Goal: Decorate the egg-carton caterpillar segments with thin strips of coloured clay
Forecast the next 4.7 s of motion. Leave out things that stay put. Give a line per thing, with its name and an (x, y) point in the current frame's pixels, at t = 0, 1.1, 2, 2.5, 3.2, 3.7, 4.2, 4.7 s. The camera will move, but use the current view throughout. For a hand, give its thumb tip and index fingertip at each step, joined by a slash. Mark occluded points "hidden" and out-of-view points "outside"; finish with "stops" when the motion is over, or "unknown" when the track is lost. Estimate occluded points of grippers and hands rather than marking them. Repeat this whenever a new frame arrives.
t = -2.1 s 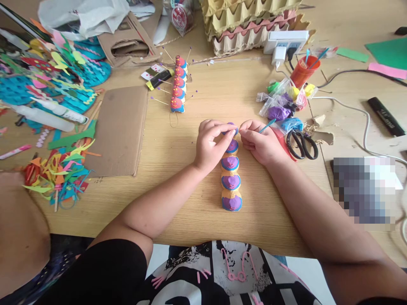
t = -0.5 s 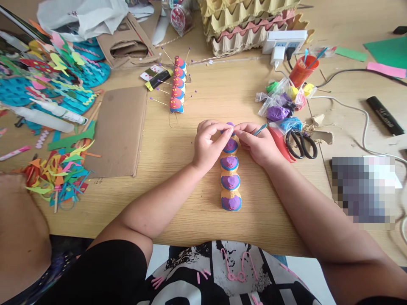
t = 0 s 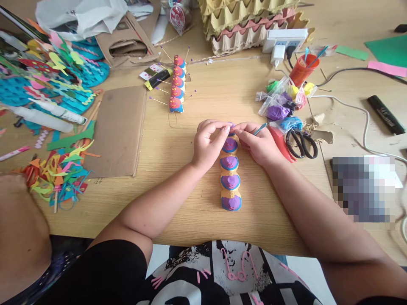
thin blue sculpting tool: (260, 130) (249, 132) stops

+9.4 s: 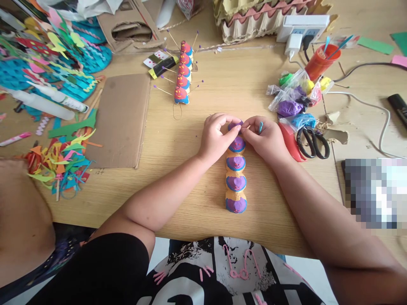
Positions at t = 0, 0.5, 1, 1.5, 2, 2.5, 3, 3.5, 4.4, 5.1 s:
thin blue sculpting tool: (260, 127) (262, 126) (262, 127) (262, 126) (263, 126) (270, 122) (270, 124) (270, 122) (274, 119) (275, 120)
left hand: (235, 125)/(238, 125) (235, 125)/(237, 125) (235, 125)/(237, 125) (233, 124)/(237, 123) (234, 124)/(237, 123) (237, 128)/(238, 123) (229, 113)/(230, 115) stops
right hand: (237, 129)/(243, 131) (240, 129)/(243, 130) (239, 129)/(243, 130) (238, 128)/(244, 130) (238, 130)/(243, 131) (242, 124)/(250, 127) (242, 121)/(250, 126) (248, 124)/(251, 123) (247, 115)/(245, 122) (244, 120)/(248, 122)

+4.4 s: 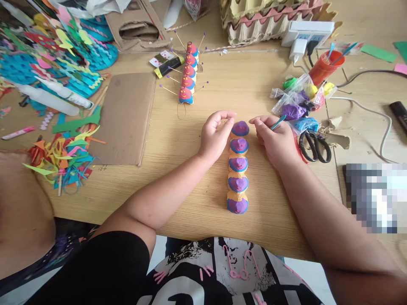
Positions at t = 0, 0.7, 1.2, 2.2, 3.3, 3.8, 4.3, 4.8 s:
thin blue sculpting tool: (278, 122) (279, 123) (278, 123) (273, 126) (282, 121) (287, 122) stops
left hand: (232, 116)/(234, 116) (232, 117)/(233, 115) (232, 118)/(233, 116) (236, 118)/(237, 118) (248, 125)/(248, 126) (246, 125)/(247, 126) (242, 123)/(244, 122) (241, 122)/(243, 121)
right hand: (252, 117)/(249, 124) (248, 122)/(252, 124) (246, 120)/(252, 126) (249, 119)/(255, 131) (267, 107)/(254, 133) (282, 98)/(259, 123) (261, 116)/(266, 109) (265, 117)/(272, 99)

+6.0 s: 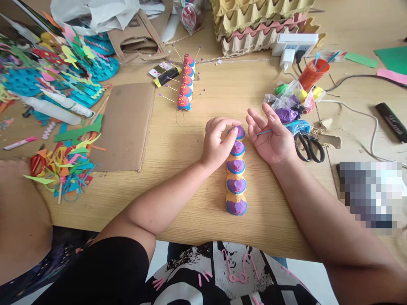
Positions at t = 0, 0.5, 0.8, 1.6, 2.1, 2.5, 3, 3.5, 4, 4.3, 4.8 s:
thin blue sculpting tool: (267, 131) (271, 129) (273, 129) (275, 136) (269, 134) (262, 143) (263, 139) (267, 138) (266, 136) (270, 137) (265, 135)
small piece of red clay: hidden hidden hidden (253, 137) (231, 131) (240, 131) (243, 131) stops
left hand: (237, 126)/(238, 125) (234, 126)/(237, 125) (234, 126)/(237, 125) (253, 141)/(246, 136) (241, 128)/(240, 128) (244, 131)/(240, 132) (242, 127)/(241, 133) (243, 128)/(241, 128) stops
right hand: (268, 111)/(264, 105) (286, 101)/(262, 111) (290, 100)/(263, 121) (287, 99)/(257, 98) (285, 103)/(256, 101) (240, 133)/(239, 130) (240, 133)/(239, 134) (254, 122)/(250, 134) (245, 126)/(244, 132) (252, 122)/(250, 137) (245, 125)/(245, 133)

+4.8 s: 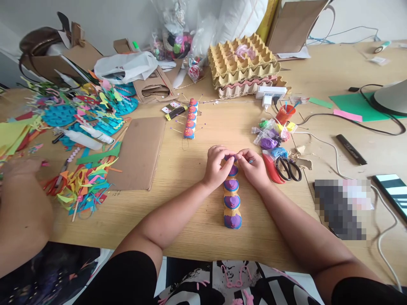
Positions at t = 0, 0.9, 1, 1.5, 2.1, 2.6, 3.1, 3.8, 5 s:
right hand: (235, 154)/(237, 159) (238, 153)/(239, 166) (236, 155)/(234, 161) (240, 153)/(239, 163) (237, 155)/(236, 160) (238, 154)/(240, 166) (240, 152)/(244, 168) (240, 153)/(243, 169) (237, 155)/(237, 160)

